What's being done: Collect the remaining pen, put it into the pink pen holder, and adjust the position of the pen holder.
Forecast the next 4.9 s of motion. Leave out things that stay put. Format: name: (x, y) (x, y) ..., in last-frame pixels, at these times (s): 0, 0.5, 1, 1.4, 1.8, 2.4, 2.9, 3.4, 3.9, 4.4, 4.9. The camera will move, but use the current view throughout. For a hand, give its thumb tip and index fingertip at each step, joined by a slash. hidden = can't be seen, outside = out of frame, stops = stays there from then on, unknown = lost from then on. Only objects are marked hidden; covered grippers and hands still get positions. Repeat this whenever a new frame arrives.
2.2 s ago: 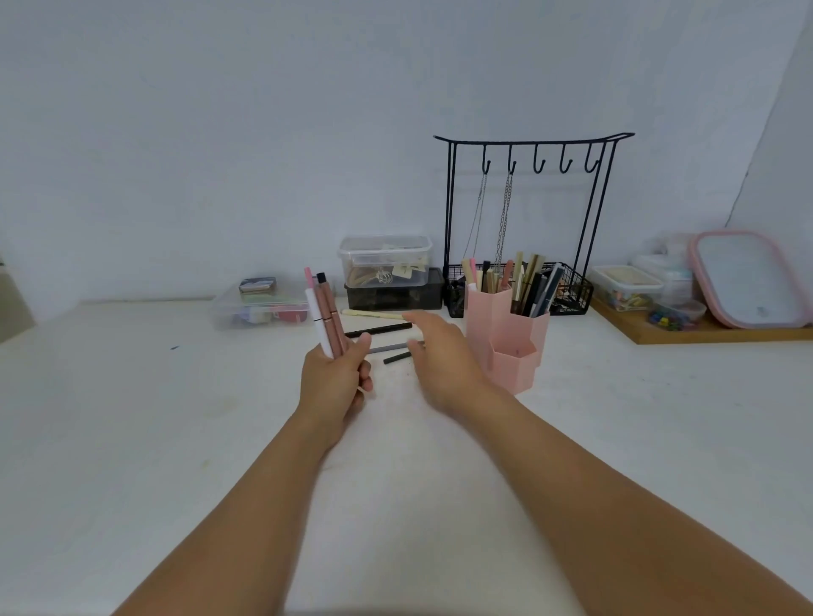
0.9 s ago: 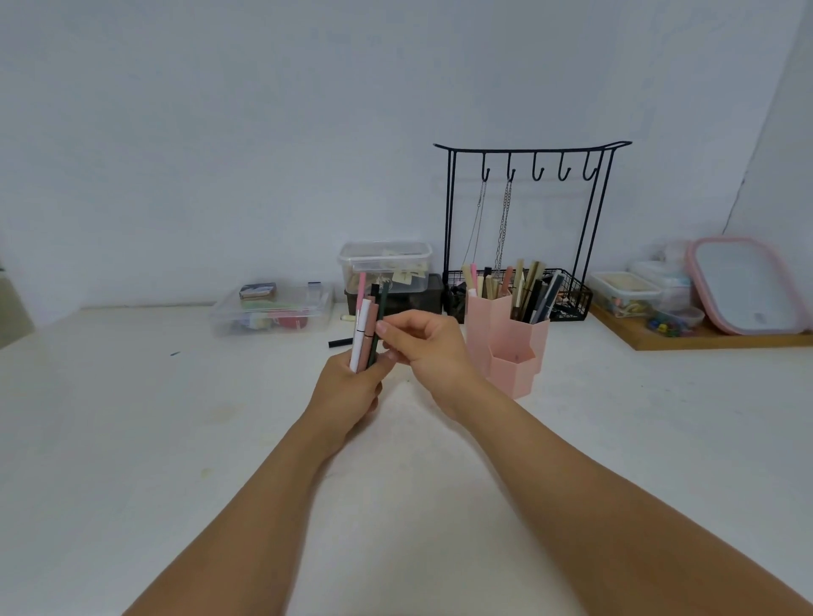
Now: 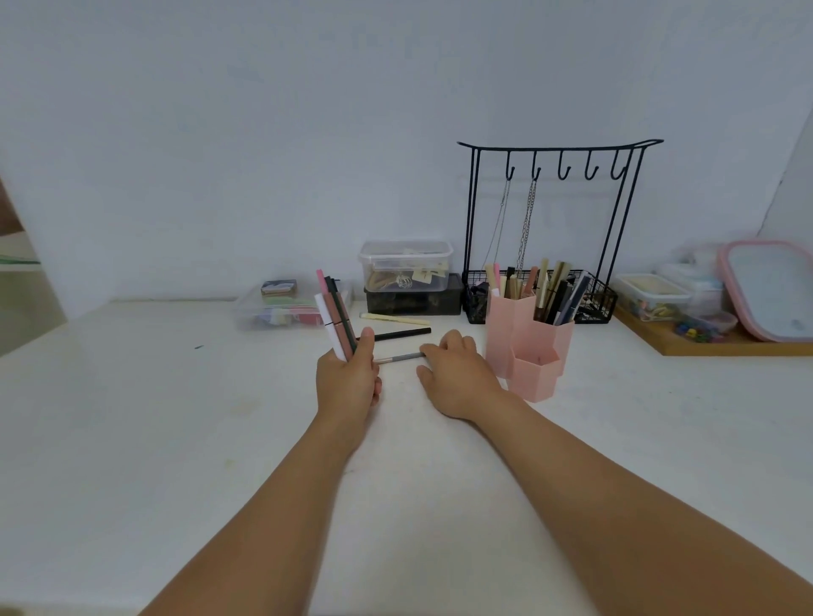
bunch of pens: (338, 325) (345, 323) (359, 324) (319, 330) (307, 332) (331, 325) (331, 320) (329, 326) (342, 328) (330, 327) (336, 323)
dark green pen: (346, 323) (355, 322) (368, 318) hidden hidden hidden hidden hidden hidden hidden hidden
gray pen: (404, 357) (406, 333) (376, 329) hidden hidden hidden hidden hidden hidden hidden hidden
black pen: (398, 334) (398, 334) (398, 334) (398, 334) (398, 334) (379, 324) (316, 337) (343, 329) (356, 333) hidden hidden
left hand: (366, 327)/(368, 358) (381, 326)/(371, 355) (402, 330)/(406, 358) (349, 338)/(359, 347) (350, 330)/(343, 343) (361, 322)/(367, 348) (385, 319)/(371, 348) (380, 322)/(360, 352) (388, 332)/(376, 345) (356, 329)/(367, 349) (369, 330)/(361, 353)
right hand: (421, 364)/(425, 348) (429, 351)/(426, 354) (387, 357)/(383, 351) (390, 348)/(390, 336) (404, 342)/(404, 314) (413, 348)/(408, 352) (367, 365)/(366, 366) (368, 361)/(362, 369) (373, 371)/(370, 367) (409, 353)/(408, 353) (407, 326)/(411, 325)

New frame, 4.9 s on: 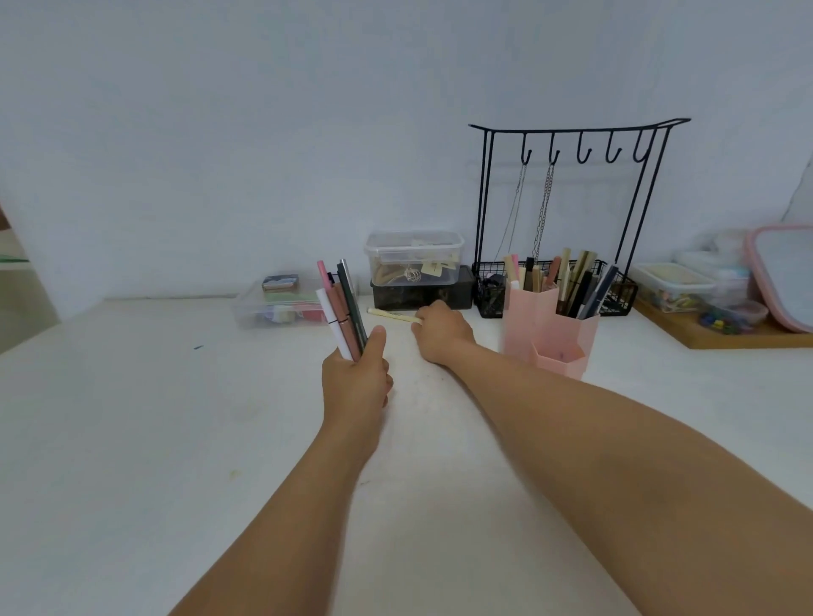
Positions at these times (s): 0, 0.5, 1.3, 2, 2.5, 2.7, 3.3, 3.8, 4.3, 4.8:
bunch of pens: (346, 320) (354, 322) (400, 327) (490, 338) (614, 270) (579, 294) (561, 318) (562, 319) (536, 317) (535, 309)
cream pen: (401, 318) (412, 336) (423, 350) hidden hidden hidden hidden hidden hidden hidden
pink pen holder: (547, 335) (547, 335) (547, 335) (547, 335) (547, 335) (536, 340) (518, 345) (519, 343) (492, 341) (501, 326)
left hand: (380, 327)/(372, 351) (393, 325)/(382, 349) (416, 354)/(429, 369) (441, 403)/(449, 364) (502, 341)/(458, 304) (553, 322)/(506, 275) (526, 340)/(491, 299) (508, 342)/(479, 309) (483, 335)/(453, 312) (461, 341)/(456, 313)
right hand: (417, 321)/(421, 319) (434, 351)/(433, 355) (406, 348)/(422, 321) (457, 332)/(463, 345) (578, 251)/(570, 277) (547, 286)/(545, 290) (532, 302)/(570, 266) (541, 296)/(571, 276) (503, 316)/(575, 272) (491, 346)/(518, 316)

